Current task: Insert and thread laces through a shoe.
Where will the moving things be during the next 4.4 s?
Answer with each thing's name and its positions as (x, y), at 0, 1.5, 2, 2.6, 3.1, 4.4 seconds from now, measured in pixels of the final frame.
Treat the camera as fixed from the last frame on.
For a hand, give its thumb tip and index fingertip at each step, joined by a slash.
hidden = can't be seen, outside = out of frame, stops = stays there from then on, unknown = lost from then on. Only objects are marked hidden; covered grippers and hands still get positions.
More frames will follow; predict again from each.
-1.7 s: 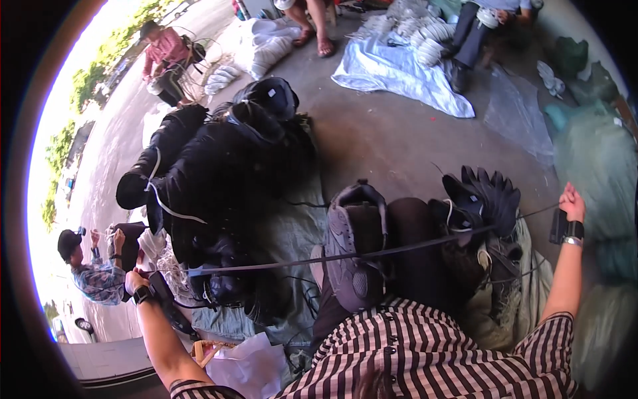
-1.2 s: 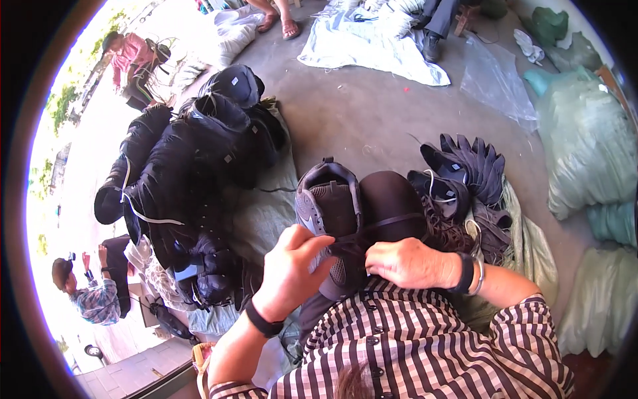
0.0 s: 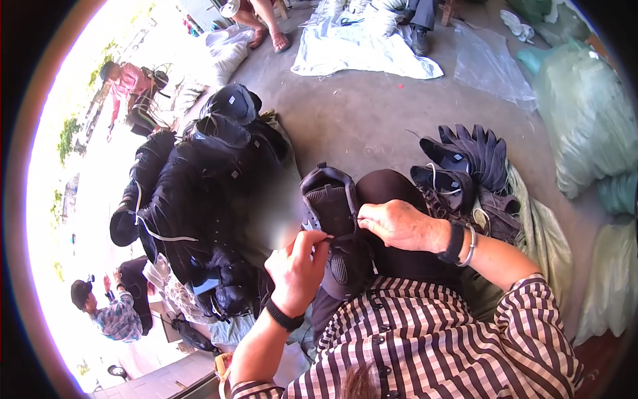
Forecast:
left hand: (322, 242)/(319, 239) (305, 255)/(308, 254) (286, 247)/(286, 245) (289, 250)/(288, 249) (274, 244)/(271, 246) (254, 261)/(257, 256)
right hand: (364, 227)/(368, 225) (359, 255)/(363, 247) (369, 234)/(372, 233) (370, 243)/(371, 230) (375, 231)/(367, 225) (430, 195)/(429, 203)

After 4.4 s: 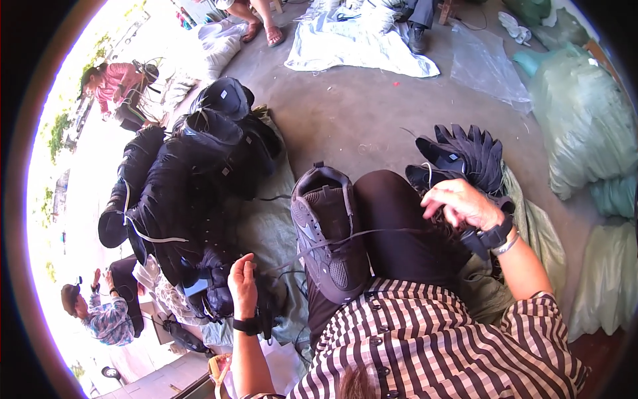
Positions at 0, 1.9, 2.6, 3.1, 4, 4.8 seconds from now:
dark grey sneaker: (330, 234) (345, 233) (345, 225) (349, 225) (332, 229) (326, 233)
dark flat shoelace: (339, 240) (347, 235) (341, 219) (335, 221) (328, 240) (341, 232)
left hand: (249, 260)/(252, 255) (336, 235)/(338, 228) (337, 197)/(338, 203) (334, 193)/(340, 193) (172, 251)/(177, 242) (309, 240)/(306, 242)
right hand: (432, 196)/(430, 204) (369, 225)/(365, 222) (357, 209)/(360, 208) (343, 211)/(343, 219) (523, 125)/(517, 123) (371, 196)/(372, 212)

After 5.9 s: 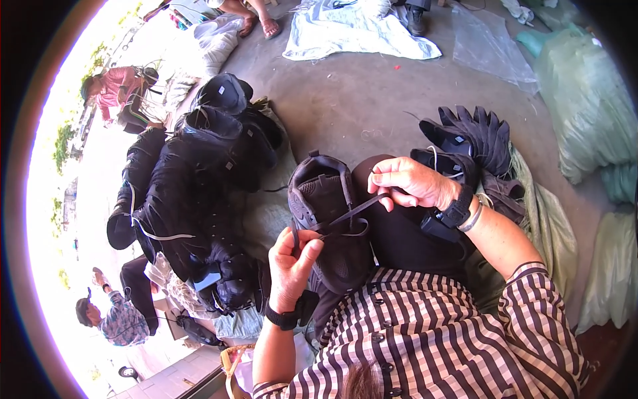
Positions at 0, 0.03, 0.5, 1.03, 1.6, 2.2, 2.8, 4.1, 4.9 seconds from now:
left hand: (322, 242)/(318, 241) (325, 244)/(318, 241) (322, 238)/(322, 229) (329, 243)/(328, 233) (326, 240)/(315, 240) (310, 235)/(301, 233) (235, 229)/(235, 232) (294, 234)/(301, 234) (313, 233)/(321, 242)
right hand: (374, 176)/(374, 191) (374, 177)/(374, 191) (374, 176)/(374, 191) (373, 176)/(373, 191) (393, 164)/(392, 177) (414, 148)/(411, 158) (430, 167)/(427, 177) (361, 209)/(366, 205) (363, 210)/(370, 208)

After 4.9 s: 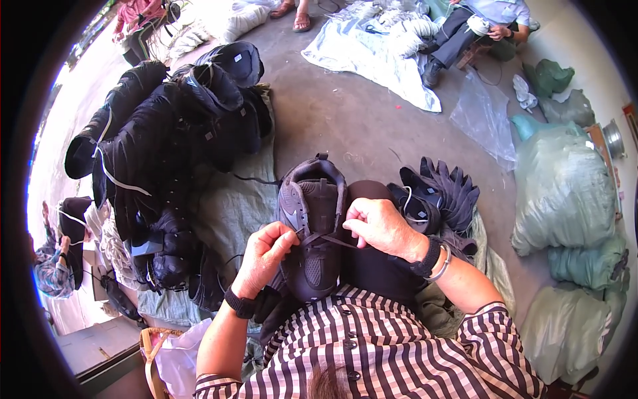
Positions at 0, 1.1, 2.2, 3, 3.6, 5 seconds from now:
dark flat shoelace: (317, 238) (316, 237) (330, 233) (329, 227) stops
left hand: (292, 232)/(295, 244) (296, 232)/(307, 215) (304, 216)/(306, 207) (295, 220)/(293, 216) (303, 224)/(301, 220) (305, 227)/(314, 210)
right hand: (345, 225)/(351, 225) (346, 224)/(343, 219) (353, 152)/(349, 161) (356, 191)/(348, 190) (358, 190)/(348, 190) (338, 207)/(334, 198)

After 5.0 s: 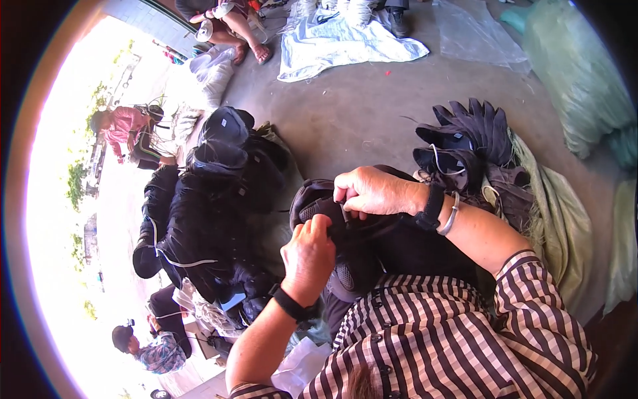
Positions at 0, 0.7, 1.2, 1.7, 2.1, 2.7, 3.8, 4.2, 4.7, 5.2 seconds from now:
dark grey sneaker: (336, 239) (329, 237) (332, 237) (343, 232) (349, 234) (358, 228) (352, 229) stops
dark flat shoelace: (347, 231) (344, 226) (343, 229) (341, 242) (336, 241) (338, 243) (340, 246) (333, 237) stops
left hand: (328, 239)/(327, 222) (334, 227)/(326, 220) (342, 237)/(339, 231) (349, 242)/(352, 233) (323, 234)/(315, 236) (326, 233)/(320, 234) (323, 239)/(325, 230) (312, 240)/(315, 250) (254, 258)/(264, 260) (156, 317)/(157, 312)
right hand: (347, 209)/(342, 203) (342, 193)/(339, 192) (337, 209)/(338, 205) (339, 217)/(340, 214) (346, 222)/(345, 217) (349, 225)/(349, 220) (339, 201)/(336, 196) (347, 252)/(362, 237) (391, 228)/(394, 240) (563, 114)/(563, 115)

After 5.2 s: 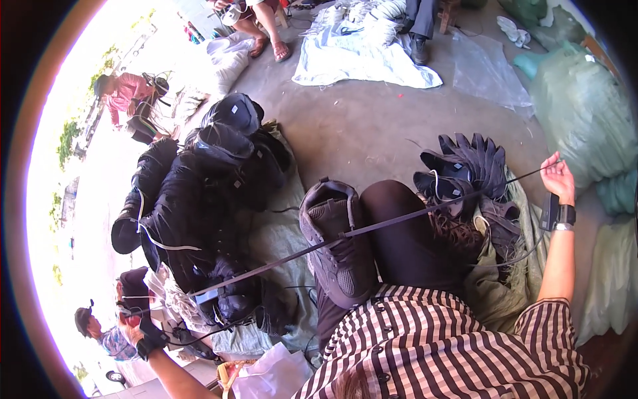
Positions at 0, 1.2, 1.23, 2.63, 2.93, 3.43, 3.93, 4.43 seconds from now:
dark grey sneaker: (338, 243) (341, 242) (341, 242) (331, 246) (334, 245) (337, 242) (339, 242) (351, 237)
left hand: (126, 301)/(127, 296) (319, 252)/(315, 241) (321, 251)/(316, 241) (292, 248)/(290, 246) (283, 246)/(272, 227) (304, 250)/(311, 257) (313, 251)/(320, 261) (315, 237)/(320, 250)
right hand: (557, 156)/(557, 158) (386, 218)/(390, 218) (392, 218)/(395, 220) (361, 225)/(365, 223) (358, 224)/(363, 222) (355, 228)/(360, 225) (357, 226)/(362, 225) (364, 229)/(364, 226)

